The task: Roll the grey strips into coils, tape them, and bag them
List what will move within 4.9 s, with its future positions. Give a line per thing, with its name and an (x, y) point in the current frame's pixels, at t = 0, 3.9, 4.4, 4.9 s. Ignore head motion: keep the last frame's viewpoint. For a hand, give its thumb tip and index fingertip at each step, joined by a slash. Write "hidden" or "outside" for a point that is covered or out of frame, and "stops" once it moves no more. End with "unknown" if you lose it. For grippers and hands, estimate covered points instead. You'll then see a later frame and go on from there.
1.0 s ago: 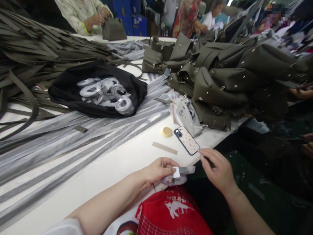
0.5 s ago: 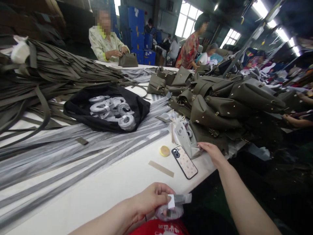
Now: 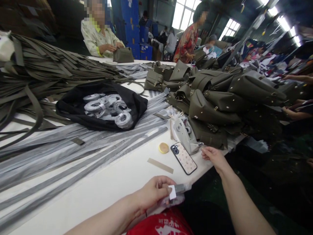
grey strip in clear sleeve: hidden (117, 177) (179, 183) (169, 190)
left hand: (177, 192)/(176, 189) (124, 154)/(127, 164) (131, 128)/(135, 127) (180, 194)/(189, 207)
right hand: (201, 149)/(203, 154) (159, 209)/(156, 187) unknown

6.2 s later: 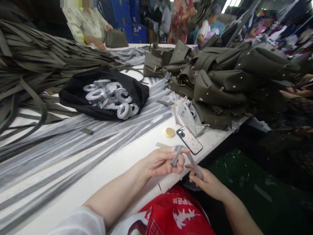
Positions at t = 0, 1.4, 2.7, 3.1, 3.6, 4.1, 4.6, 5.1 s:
grey strip in clear sleeve: (186, 159) (220, 181) (204, 175) (201, 170) (211, 180) (209, 161) (212, 166) (197, 154)
left hand: (178, 154)/(188, 153) (221, 194)/(206, 192) (210, 161)/(207, 180) (201, 148)/(209, 159) (217, 169)/(212, 192) (214, 174)/(202, 162) (208, 150)/(209, 175) (196, 139)/(202, 146)
right hand: (190, 179)/(185, 171) (246, 170)/(233, 169) (204, 176)/(202, 166) (189, 194)/(183, 195) (221, 182)/(221, 166) unknown

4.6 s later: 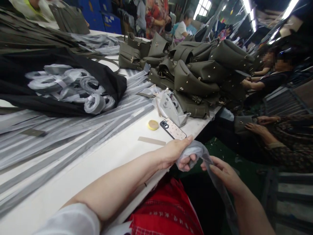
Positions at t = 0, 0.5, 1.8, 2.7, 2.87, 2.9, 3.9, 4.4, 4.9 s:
grey strip in clear sleeve: (197, 150) (181, 141) (198, 158) (190, 214) (189, 221) (188, 223) (186, 201) (186, 191) (186, 191)
left hand: (192, 134)/(195, 159) (180, 124)/(186, 131) (194, 145)/(199, 154) (192, 202)/(191, 206) (189, 205)/(190, 211) (189, 206)/(190, 211) (182, 199)/(184, 192) stops
right hand: (208, 164)/(203, 161) (189, 185)/(181, 190) (203, 163)/(193, 165) (186, 221)/(181, 212) (187, 217)/(185, 210) (187, 205)/(185, 201) (155, 142)/(155, 141) stops

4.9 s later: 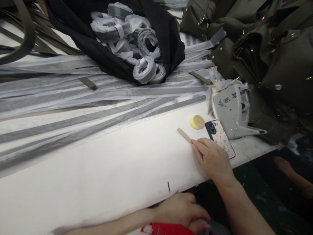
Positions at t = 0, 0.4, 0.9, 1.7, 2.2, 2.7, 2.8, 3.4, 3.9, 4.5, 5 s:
grey strip in clear sleeve: (215, 228) (214, 230) (206, 231) outside outside outside outside outside outside outside outside
white paper band: hidden hidden (227, 178) outside outside outside outside outside outside outside (214, 234)
left hand: (208, 233)/(209, 222) (209, 231)/(210, 220) (208, 222)/(210, 217) (221, 234)/(207, 231) outside outside outside outside outside outside outside/(208, 225)
right hand: (194, 145)/(192, 142) (196, 144)/(193, 143) (247, 199)/(240, 194) outside outside outside outside outside (212, 227)/(200, 226) (220, 234)/(207, 232) outside

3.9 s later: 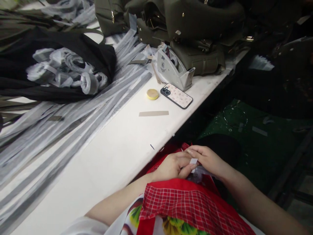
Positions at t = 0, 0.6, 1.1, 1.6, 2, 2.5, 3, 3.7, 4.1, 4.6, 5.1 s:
grey strip in clear sleeve: (197, 173) (192, 166) (189, 163) (188, 164) (189, 164) (188, 164) (182, 163) (199, 137) (197, 132) (192, 114) (190, 117)
white paper band: (194, 162) (190, 156) (189, 154) (188, 159) (191, 161) (190, 163) (187, 161) (198, 134) (196, 132) (191, 116) (190, 116)
left hand: (196, 167)/(199, 170) (192, 158)/(191, 164) (192, 161)/(184, 151) (192, 165)/(186, 156) (194, 168)/(190, 165) (189, 167)/(190, 164) (189, 154)/(192, 155) (200, 132)/(200, 130) (198, 128)/(201, 127) (192, 113)/(192, 111) (192, 116)/(192, 112)
right hand: (187, 151)/(184, 157) (193, 152)/(188, 156) (188, 154)/(189, 158) (189, 157)/(192, 162) (193, 159)/(192, 163) (190, 156)/(193, 160) (192, 164)/(186, 159) (185, 63)/(185, 73) (197, 80)/(199, 85) (203, 117)/(199, 122) (192, 120)/(191, 128)

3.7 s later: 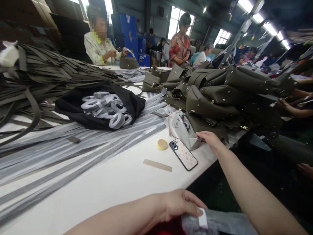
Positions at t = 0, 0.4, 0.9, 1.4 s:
grey strip in clear sleeve: (203, 223) (202, 216) (198, 186) (195, 188)
white paper band: (202, 218) (200, 213) (196, 188) (195, 187)
left hand: (205, 218)/(205, 211) (204, 210)/(206, 207) (198, 186)/(198, 181) (198, 190)/(198, 182)
right hand: (196, 132)/(195, 137) (205, 148)/(206, 152) (210, 198)/(205, 201) (197, 195)/(195, 204)

